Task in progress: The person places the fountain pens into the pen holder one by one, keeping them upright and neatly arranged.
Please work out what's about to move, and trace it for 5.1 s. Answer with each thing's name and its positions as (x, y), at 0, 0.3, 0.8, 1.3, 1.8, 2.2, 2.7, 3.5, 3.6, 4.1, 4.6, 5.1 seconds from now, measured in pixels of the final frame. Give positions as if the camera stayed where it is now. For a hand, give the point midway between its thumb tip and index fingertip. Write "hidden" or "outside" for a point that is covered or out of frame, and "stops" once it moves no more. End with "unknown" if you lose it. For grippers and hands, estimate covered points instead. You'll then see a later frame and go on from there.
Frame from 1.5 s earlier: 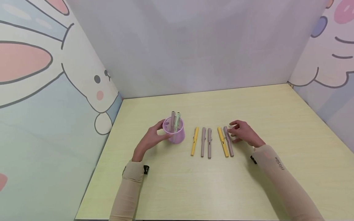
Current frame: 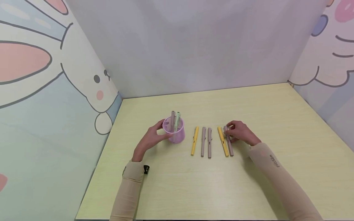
mauve fountain pen: (228, 141) (228, 141) (229, 141) (230, 140) (229, 138) (228, 133) (227, 126) (220, 123) (219, 122) (211, 120) (203, 119) (197, 117)
right hand: (227, 131) (226, 132) (227, 132) (228, 131) (229, 126) (230, 120) (230, 114) (224, 110) (223, 110) (215, 108) (207, 106) (201, 105)

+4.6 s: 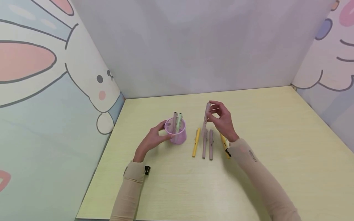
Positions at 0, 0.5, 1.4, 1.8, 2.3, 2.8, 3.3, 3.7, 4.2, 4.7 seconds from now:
mauve fountain pen: (205, 120) (200, 119) (193, 114) (191, 114) (190, 113) (187, 115) (185, 118) (179, 125) stops
right hand: (209, 108) (204, 106) (198, 103) (197, 103) (195, 103) (191, 105) (189, 108) (191, 110) (197, 110) (201, 110)

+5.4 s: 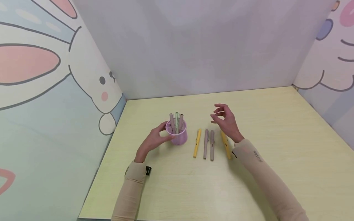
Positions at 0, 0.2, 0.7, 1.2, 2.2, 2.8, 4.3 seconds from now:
right hand: (214, 110) (218, 110) (224, 115) (229, 119) (228, 130) (226, 132) (224, 135)

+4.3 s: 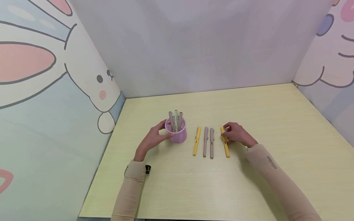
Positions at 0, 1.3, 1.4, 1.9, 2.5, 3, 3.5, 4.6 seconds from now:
yellow fountain pen: (225, 142) (226, 141) (226, 141) (224, 136) (218, 128) (214, 124) (210, 121) (199, 120)
right hand: (224, 133) (224, 132) (224, 131) (223, 125) (221, 117) (217, 112) (213, 110) (202, 109)

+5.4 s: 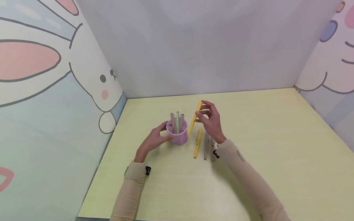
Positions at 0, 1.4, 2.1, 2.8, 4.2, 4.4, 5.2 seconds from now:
yellow fountain pen: (195, 118) (188, 119) (183, 124) stops
right hand: (200, 107) (192, 109) (195, 111) (206, 111) (220, 118) (222, 121) (221, 130)

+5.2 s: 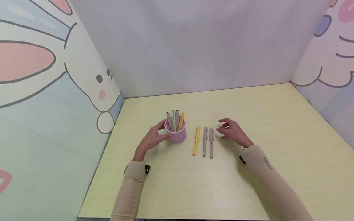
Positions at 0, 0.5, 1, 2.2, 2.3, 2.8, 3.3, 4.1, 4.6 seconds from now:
mauve fountain pen: (211, 142) (211, 142) (211, 142) (210, 142) (210, 142) (212, 142) (214, 140) (212, 132) (210, 126)
right hand: (219, 127) (216, 129) (213, 131) (211, 133) (211, 133) (213, 133) (214, 130) (214, 120) (213, 114)

